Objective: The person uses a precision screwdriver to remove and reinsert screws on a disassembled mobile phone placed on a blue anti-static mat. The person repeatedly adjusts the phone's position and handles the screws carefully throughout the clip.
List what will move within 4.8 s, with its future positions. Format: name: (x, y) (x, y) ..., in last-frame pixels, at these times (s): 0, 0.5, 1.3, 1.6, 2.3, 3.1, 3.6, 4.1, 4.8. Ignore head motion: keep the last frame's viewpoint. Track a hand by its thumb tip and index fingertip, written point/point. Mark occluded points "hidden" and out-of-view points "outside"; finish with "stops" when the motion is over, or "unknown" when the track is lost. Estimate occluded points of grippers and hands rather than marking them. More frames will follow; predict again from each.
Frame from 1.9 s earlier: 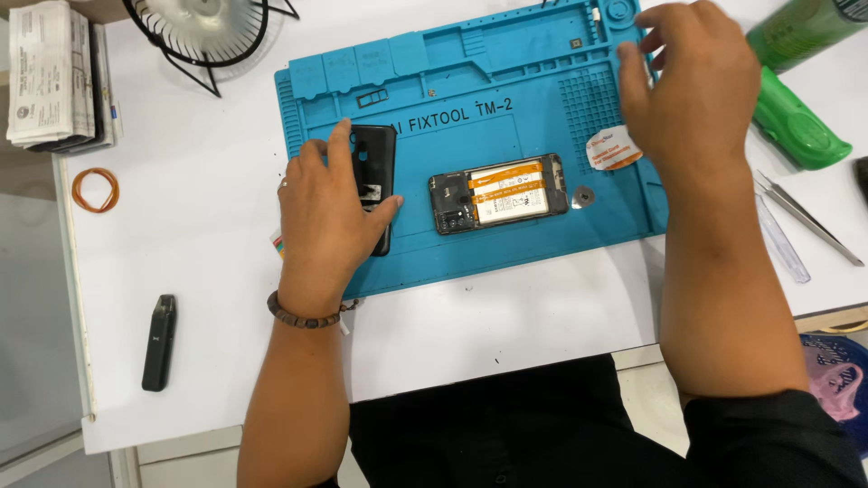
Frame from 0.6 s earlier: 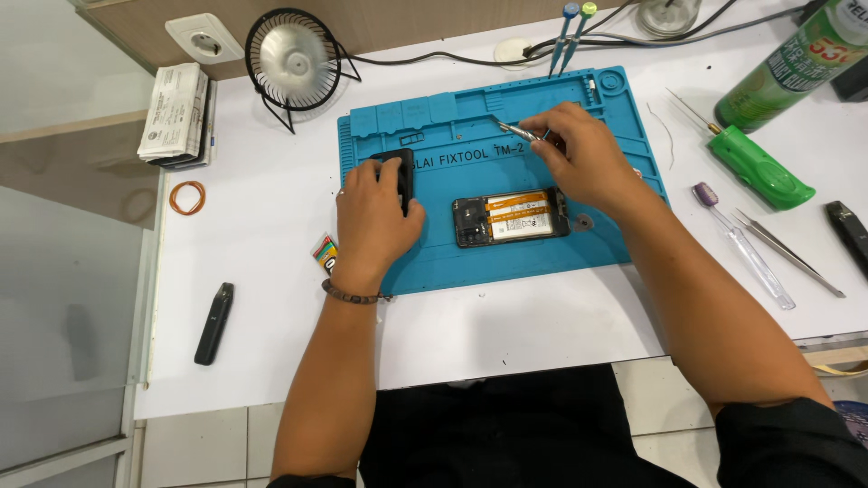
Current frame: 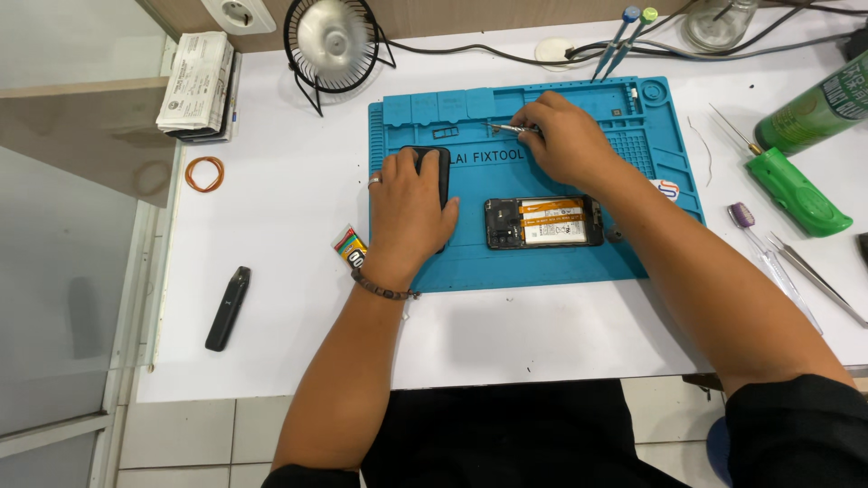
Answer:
silver precision screwdriver: (522, 130) (567, 175) (592, 164) (590, 162) (590, 161) (593, 163) (595, 163) (599, 162) (602, 158)
left hand: (448, 202)/(432, 156) (499, 192)/(500, 159) (564, 181)/(567, 163) (575, 185)/(571, 165) (557, 171)/(563, 162) (555, 172)/(560, 179) (553, 176)/(549, 181) stops
right hand: (525, 133)/(519, 123) (573, 175)/(566, 165) (593, 168)/(597, 139) (594, 160)/(596, 129) (599, 155)/(604, 132) (597, 158)/(605, 133) (595, 160)/(611, 136) (596, 159)/(619, 136) (605, 155)/(625, 138)

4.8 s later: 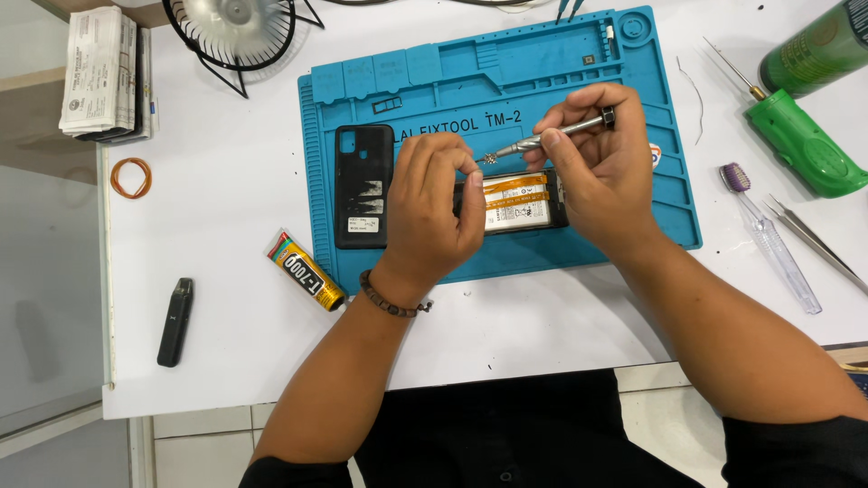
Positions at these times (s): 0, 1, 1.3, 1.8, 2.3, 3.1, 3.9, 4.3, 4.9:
silver precision screwdriver: (547, 138) (572, 138) (571, 140) (569, 154) (584, 147) (574, 153) (571, 153) (565, 144) (558, 159)
left hand: (471, 173)/(471, 175) (470, 163)/(476, 168) (467, 162)/(476, 167) (482, 165)/(487, 167) (570, 209)/(551, 176) (567, 210)/(552, 164) (568, 245)/(575, 202) (563, 251)/(573, 208) (561, 252)/(572, 207)
right hand: (550, 134)/(573, 111) (579, 134)/(610, 111) (576, 137)/(610, 114) (567, 162)/(600, 147) (579, 151)/(582, 128) (549, 153)/(573, 130) (551, 147)/(580, 132) (544, 151)/(576, 127) (564, 162)/(553, 143)

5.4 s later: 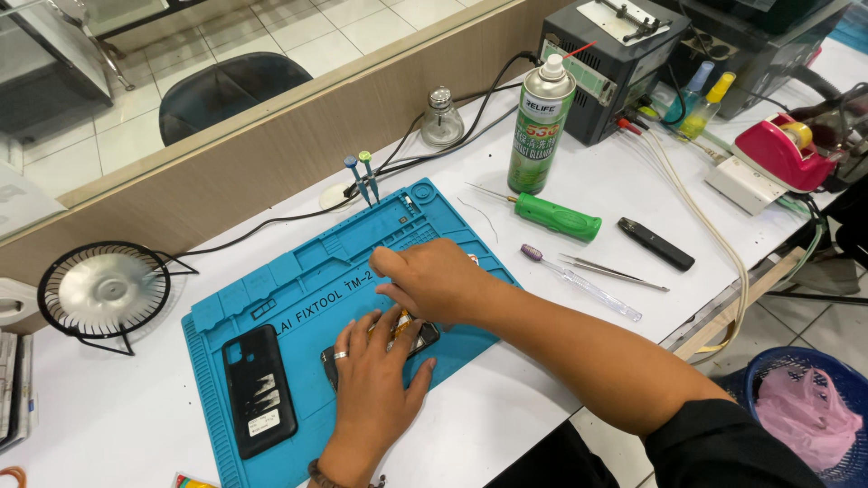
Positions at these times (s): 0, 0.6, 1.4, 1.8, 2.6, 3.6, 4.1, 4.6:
silver precision screwdriver: (392, 282) (395, 277) (392, 281) (400, 273) (395, 281) (397, 258) (383, 265) (381, 277)
opened phone with exposed battery: (381, 347) (378, 345) (378, 345) (378, 345) (375, 343) (359, 341) (343, 346) (343, 346)
left hand: (430, 360)/(418, 322) (432, 345)/(426, 320) (403, 331)/(392, 320) (385, 332)/(377, 323) (402, 358)/(382, 312) (390, 358)/(372, 309) (352, 322)/(342, 309) (345, 324)/(354, 315)
right hand: (381, 288)/(391, 272) (382, 290)/(388, 265) (393, 289)/(382, 272) (391, 289)/(386, 264) (388, 283)/(382, 263) (383, 265)/(391, 236) (374, 265)/(386, 240) (370, 284)/(378, 256)

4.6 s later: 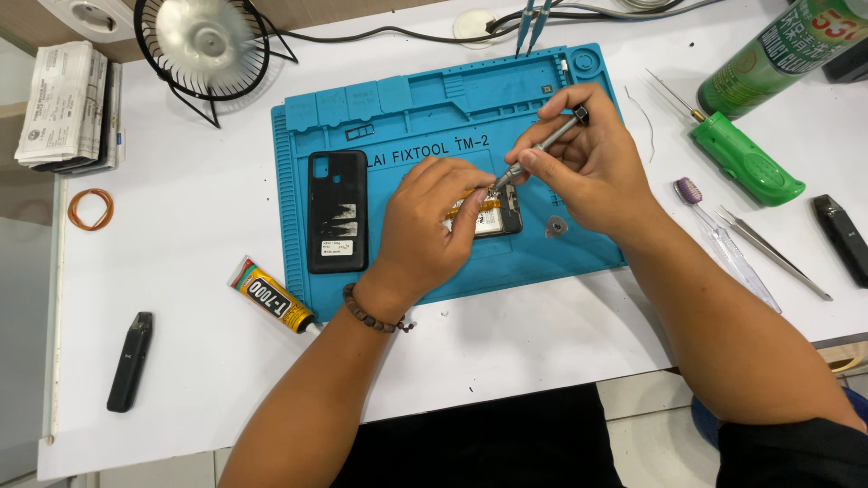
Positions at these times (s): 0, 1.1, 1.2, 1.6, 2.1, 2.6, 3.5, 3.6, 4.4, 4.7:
silver precision screwdriver: (538, 149) (565, 134) (564, 134) (558, 146) (569, 147) (545, 180) (536, 196) stops
left hand: (482, 190)/(493, 183) (467, 174)/(475, 173) (468, 174)/(476, 175) (464, 171)/(470, 173) (490, 199)/(487, 149) (504, 239)/(501, 193) (506, 240)/(512, 211) stops
right hand: (522, 153)/(546, 121) (551, 135)/(591, 109) (551, 135)/(591, 109) (544, 156)/(589, 133) (545, 154)/(577, 122) (533, 195)/(537, 169) (543, 210)/(534, 195) (527, 197)/(540, 196) (515, 205)/(544, 185) (516, 206)/(542, 185)

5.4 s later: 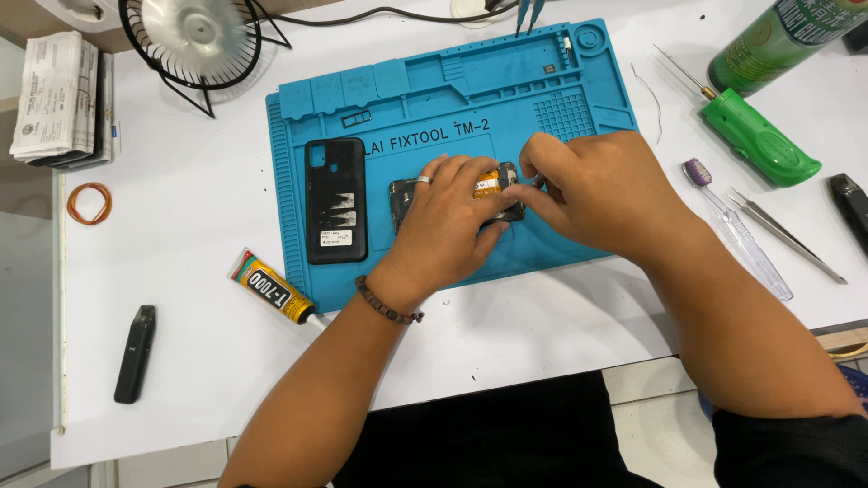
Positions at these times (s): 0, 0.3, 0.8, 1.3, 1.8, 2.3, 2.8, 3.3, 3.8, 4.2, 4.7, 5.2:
silver precision screwdriver: (537, 180) (534, 181) (537, 178) (531, 178) (527, 178) (529, 180) (558, 136) (553, 140) (551, 140) (562, 125) (569, 118) (570, 119)
left hand: (504, 227)/(516, 195) (504, 226)/(515, 196) (504, 227)/(516, 197) (503, 227)/(516, 194) (506, 226)/(520, 197) (506, 226)/(519, 196) (495, 192)/(499, 167) (498, 186)/(504, 179) (492, 189)/(496, 196) (481, 184)/(476, 190) (481, 172)/(485, 181) (478, 171)/(480, 162)
right hand: (516, 188)/(542, 171) (512, 185)/(543, 176) (520, 186)/(540, 167) (525, 195)/(528, 174) (530, 195)/(528, 183) (526, 195)/(531, 185) (545, 150)/(566, 121) (541, 152)/(567, 121) (538, 154)/(564, 125) (550, 132)/(587, 104) (559, 124)/(595, 93) (560, 123)/(603, 90)

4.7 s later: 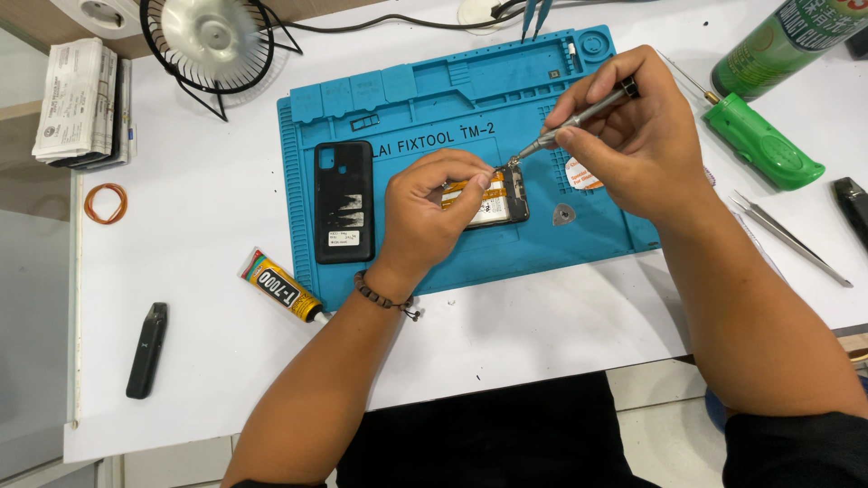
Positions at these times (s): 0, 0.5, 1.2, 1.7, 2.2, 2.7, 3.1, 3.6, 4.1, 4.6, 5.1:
silver precision screwdriver: (572, 123) (573, 124) (573, 123) (563, 138) (553, 143) (551, 145) (546, 152) (540, 157) (539, 160) (548, 150) (544, 155)
left hand: (486, 176)/(491, 184) (483, 175)/(485, 165) (476, 164)/(488, 166) (476, 164)/(486, 167) (520, 218)/(506, 166) (516, 228)/(508, 181) (507, 227)/(505, 182) (508, 225)/(506, 182) (507, 226)/(506, 183) (509, 226)/(512, 190) (512, 225)/(520, 192)
right hand: (563, 129)/(598, 99) (563, 128)/(605, 96) (559, 127)/(605, 103) (547, 145)/(594, 130) (542, 139)/(560, 116) (536, 146)/(550, 120) (525, 152)/(539, 128) (543, 168)/(531, 143) (528, 161)/(525, 136) (531, 148)/(541, 126) (525, 158)/(534, 127)

